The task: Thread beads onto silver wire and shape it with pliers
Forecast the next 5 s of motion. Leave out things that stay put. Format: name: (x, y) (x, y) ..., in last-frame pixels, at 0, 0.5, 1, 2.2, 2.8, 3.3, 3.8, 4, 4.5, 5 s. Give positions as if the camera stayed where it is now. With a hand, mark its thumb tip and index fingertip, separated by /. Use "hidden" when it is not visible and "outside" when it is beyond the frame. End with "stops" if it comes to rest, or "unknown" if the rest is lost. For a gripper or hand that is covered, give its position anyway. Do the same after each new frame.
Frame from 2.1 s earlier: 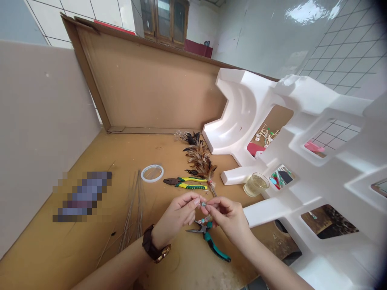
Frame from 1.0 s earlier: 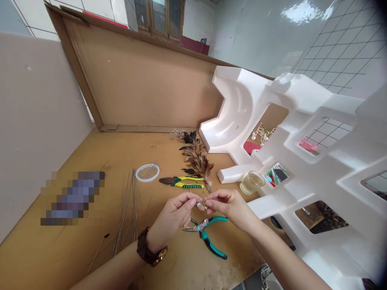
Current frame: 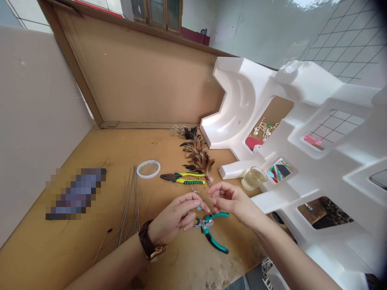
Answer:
beaded silver wire loop: (203, 216) (205, 220) (203, 214) (198, 215) (200, 212) (202, 212) (204, 207) (204, 208) (202, 217) (200, 213)
left hand: (201, 201)/(204, 208) (203, 209)/(210, 214) (199, 207)/(208, 200) (194, 194)/(203, 193) (192, 192)/(202, 192) (195, 194)/(205, 197) (192, 196)/(196, 195) (192, 202)/(190, 201) (196, 206)/(195, 215) (199, 205)/(198, 212)
right hand: (211, 200)/(210, 195) (210, 204)/(208, 198) (216, 199)/(209, 205) (204, 213)/(202, 210) (203, 204)/(196, 207) (204, 204)/(199, 208) (211, 199)/(205, 205) (210, 201)/(205, 207) (208, 211)/(201, 218) (207, 212)/(201, 218)

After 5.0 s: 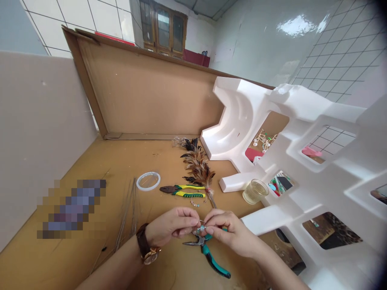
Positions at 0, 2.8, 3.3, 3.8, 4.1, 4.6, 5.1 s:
beaded silver wire loop: (200, 230) (203, 212) (203, 217) (209, 225) (207, 229) (205, 219) (202, 223)
right hand: (207, 229)/(201, 236) (211, 207)/(206, 214) (212, 213)/(207, 218) (218, 218)/(212, 224) (213, 218)/(208, 227) (213, 208)/(207, 218) (211, 214)/(209, 224)

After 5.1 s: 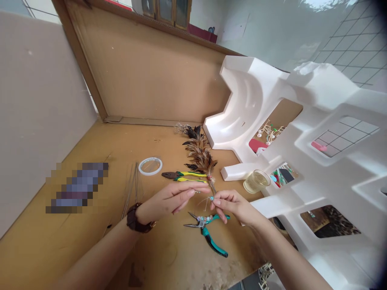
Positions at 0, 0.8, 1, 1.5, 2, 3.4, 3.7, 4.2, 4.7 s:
beaded silver wire loop: (205, 209) (200, 219) (200, 222) (204, 215) (204, 223) (207, 221) (208, 221) (208, 220) (201, 216)
left hand: (195, 193)/(208, 187) (198, 201)/(205, 203) (194, 192)/(201, 192) (201, 203)/(208, 201) (203, 206)/(207, 213) (205, 209)/(205, 206) (208, 216)/(209, 211) (204, 208)/(206, 205) (200, 201)/(209, 198)
right hand: (214, 201)/(212, 210) (209, 212)/(203, 220) (206, 217)/(204, 226) (210, 212)/(213, 222) (208, 216)/(209, 229) (209, 212)/(213, 227) (210, 215)/(217, 231) (210, 209)/(213, 224) (211, 211)/(208, 221)

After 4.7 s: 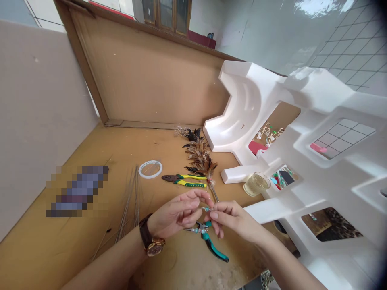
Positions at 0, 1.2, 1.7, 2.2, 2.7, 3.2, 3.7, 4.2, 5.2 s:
beaded silver wire loop: (201, 219) (199, 217) (192, 216) (195, 211) (195, 213) (196, 212) (196, 209) (195, 208) (198, 205)
teal needle-nose pliers: (205, 231) (208, 231) (223, 233) (235, 218) (236, 221) (235, 228) (233, 231) (232, 232) (235, 228)
left hand: (200, 204)/(209, 201) (178, 192)/(207, 191) (172, 184)/(206, 187) (175, 177)/(203, 181) (174, 176)/(204, 183) (174, 176)/(205, 184) (184, 188)/(203, 187) (195, 193)/(201, 191) (194, 194)/(200, 185)
right hand: (211, 214)/(208, 224) (216, 254)/(209, 221) (245, 252)/(220, 247) (249, 238)/(232, 214) (250, 238)/(230, 215) (247, 247)/(228, 231) (242, 252)/(228, 244) (241, 252)/(232, 248) (240, 246)/(232, 239)

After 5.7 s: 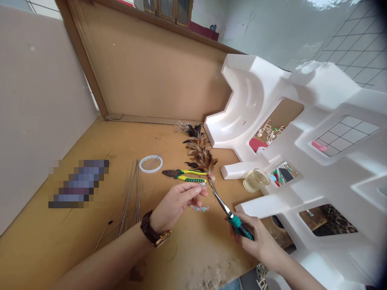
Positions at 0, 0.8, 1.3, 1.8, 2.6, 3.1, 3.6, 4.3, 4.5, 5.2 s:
beaded silver wire loop: (200, 197) (200, 199) (201, 199) (200, 198) (203, 202) (204, 204) (205, 204) (205, 207) (207, 210) (208, 210)
teal needle-nose pliers: (234, 220) (233, 223) (234, 220) (239, 213) (230, 213) (234, 214) (235, 214) (233, 214) (236, 217) (232, 218)
left hand: (202, 189)/(207, 188) (200, 185)/(201, 192) (199, 184)/(202, 191) (200, 187)/(202, 194) (203, 194)/(206, 202) stops
right hand: (239, 237)/(228, 228) (237, 243)/(226, 229) (238, 237)/(228, 223) (245, 228)/(233, 207) (237, 227)/(230, 204) (246, 227)/(232, 206) (248, 227)/(233, 206) (243, 228)/(236, 203) (245, 230)/(238, 203) (242, 232)/(234, 205)

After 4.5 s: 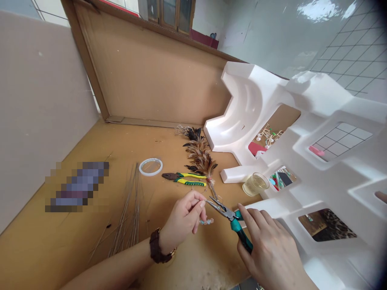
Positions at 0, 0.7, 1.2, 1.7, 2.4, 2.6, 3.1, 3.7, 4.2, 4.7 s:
beaded silver wire loop: (207, 213) (208, 213) (210, 213) (210, 214) (212, 216) (212, 216) (212, 220) (211, 216) (208, 206) (206, 205)
teal needle-nose pliers: (236, 221) (232, 222) (233, 221) (234, 221) (234, 220) (234, 221) (234, 222) (235, 223) (236, 223) (239, 205)
left hand: (204, 199)/(203, 204) (205, 199)/(203, 203) (205, 199)/(204, 205) (205, 200)/(205, 206) (204, 201)/(205, 207) (205, 203)/(205, 208) (207, 204)/(205, 211) (204, 201)/(204, 207) (205, 197)/(203, 202) (202, 192)/(200, 197)
right hand: (245, 234)/(238, 206) (241, 236)/(234, 209) (242, 230)/(235, 207) (247, 234)/(235, 210) (243, 228)/(237, 206) (243, 230)/(236, 207) (250, 236)/(242, 238) (246, 236)/(237, 211) (248, 238)/(237, 213) (230, 210)/(232, 204)

